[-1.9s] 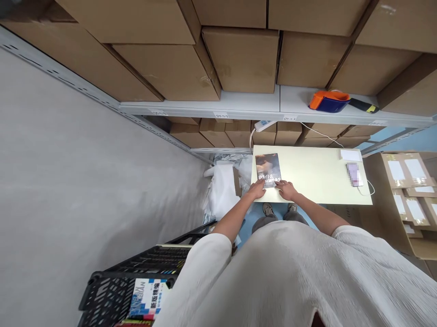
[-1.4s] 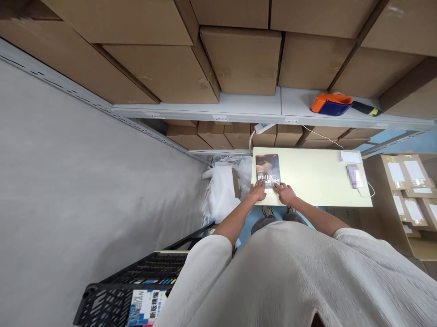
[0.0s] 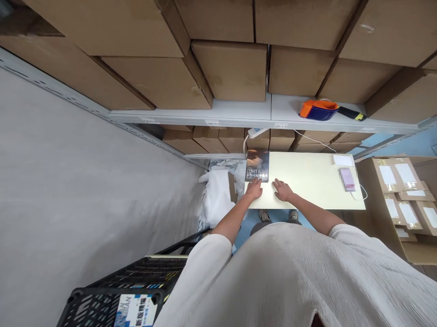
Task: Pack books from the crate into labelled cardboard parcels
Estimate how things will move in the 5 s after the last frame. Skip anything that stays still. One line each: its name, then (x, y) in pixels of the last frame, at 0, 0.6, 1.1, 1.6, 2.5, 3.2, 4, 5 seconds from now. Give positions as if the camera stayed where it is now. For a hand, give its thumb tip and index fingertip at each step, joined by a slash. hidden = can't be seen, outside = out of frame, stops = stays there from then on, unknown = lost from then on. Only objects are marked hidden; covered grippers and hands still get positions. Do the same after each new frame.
orange and blue tape dispenser: (318, 110) (313, 110) (321, 128) (331, 181) (338, 185) stops
left hand: (261, 189)/(262, 179) (292, 183)/(290, 173) (299, 188)/(298, 181) (304, 197)/(304, 191) (295, 197)/(295, 191) (237, 223)/(236, 214) (226, 217)/(223, 214) (225, 216)/(223, 218)
right hand: (276, 193)/(272, 183) (326, 116)/(324, 102) (331, 139)/(327, 132) (334, 188)/(333, 185) (315, 182)/(312, 180) (249, 205)/(247, 201) (228, 203)/(227, 203) (231, 206)/(229, 205)

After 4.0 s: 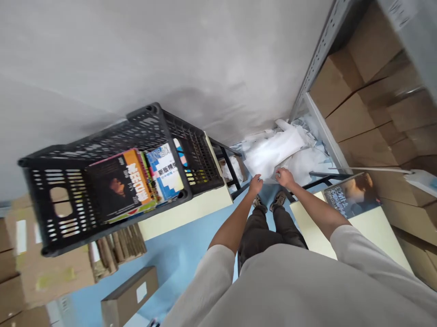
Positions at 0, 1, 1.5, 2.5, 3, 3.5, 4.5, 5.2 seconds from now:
white foam wrapping sheet: hidden (277, 153) (277, 152) (272, 155) (309, 173) (311, 206) (304, 207) (300, 210)
left hand: (262, 179)/(262, 174) (256, 170)/(253, 168) (260, 170)/(259, 166) (286, 168)/(291, 169) (303, 214)/(312, 206) (307, 246)/(314, 239) (305, 238)/(315, 226) (313, 217)/(328, 207)
right hand: (277, 175)/(276, 173) (267, 171)/(267, 167) (266, 173)/(266, 169) (284, 169)/(282, 168) (340, 221)/(336, 220) (341, 270)/(338, 269) (325, 274)/(325, 261) (343, 230)/(343, 223)

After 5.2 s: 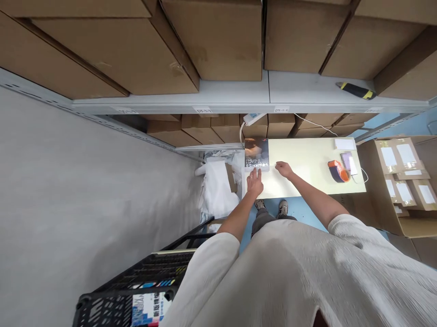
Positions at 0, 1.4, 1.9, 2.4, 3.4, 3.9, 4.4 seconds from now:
dark-covered book: (256, 154) (259, 148) (286, 153) (285, 179) stops
white foam wrapping sheet: (272, 183) (276, 182) (276, 182) (276, 182) (280, 177) stops
left hand: (261, 184)/(260, 169) (259, 185)/(259, 169) (260, 185)/(258, 171) (274, 186)/(271, 177) (278, 188)/(273, 177) (274, 189)/(270, 179) (282, 188)/(285, 181)
right hand: (276, 167)/(274, 163) (269, 152)/(270, 155) (292, 156)/(294, 160) (293, 182)/(294, 183) (295, 183)/(294, 180) (286, 184)/(282, 180) (294, 181)/(291, 179)

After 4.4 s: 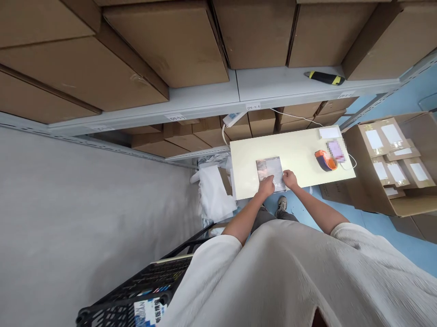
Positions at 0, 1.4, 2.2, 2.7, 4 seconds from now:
dark-covered book: (270, 174) (246, 178) (248, 170) (242, 158) (248, 162)
white foam wrapping sheet: (272, 173) (251, 178) (251, 171) (244, 159) (248, 162)
left hand: (271, 184)/(274, 177) (238, 183)/(238, 181) (238, 176)/(237, 171) (238, 166)/(235, 161) (245, 223)/(239, 215)
right hand: (283, 176)/(281, 174) (257, 180)/(259, 175) (257, 172)/(260, 170) (250, 160)/(251, 159) (252, 210)/(249, 211)

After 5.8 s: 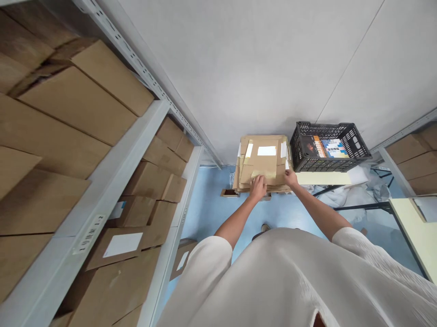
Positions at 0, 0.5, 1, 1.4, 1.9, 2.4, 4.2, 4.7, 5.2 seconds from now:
cardboard box with white labels: (264, 158) (285, 149) (377, 159) outside outside outside outside outside outside
left hand: (265, 185)/(266, 177) (281, 177)/(278, 162) (338, 184)/(344, 170) (395, 219)/(413, 216) (426, 240)/outside (427, 236)/outside (427, 205)/(428, 204) (435, 208)/(433, 206) outside

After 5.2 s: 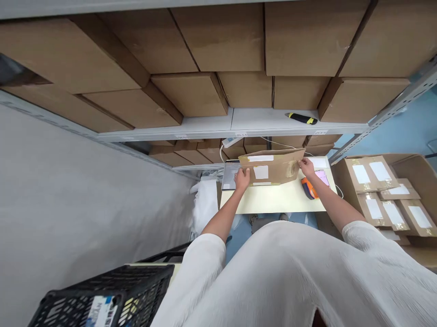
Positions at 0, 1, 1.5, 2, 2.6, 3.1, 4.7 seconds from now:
orange and blue tape dispenser: (309, 188) (309, 188) (309, 188) (309, 188) (309, 188) (308, 184) (281, 166)
cardboard box with white labels: (271, 168) (275, 172) (274, 175) (273, 175) (274, 180) stops
left hand: (247, 169)/(247, 171) (259, 172)/(259, 173) (260, 174)/(256, 163) (258, 172)/(257, 164) (264, 179)/(263, 170) (274, 185)/(275, 177) (266, 182)/(269, 177)
right hand: (297, 159)/(297, 160) (288, 166)/(291, 153) (288, 166)/(287, 165) (289, 171)/(286, 163) (288, 179)/(285, 168) (304, 184)/(306, 183) (282, 174)/(286, 166)

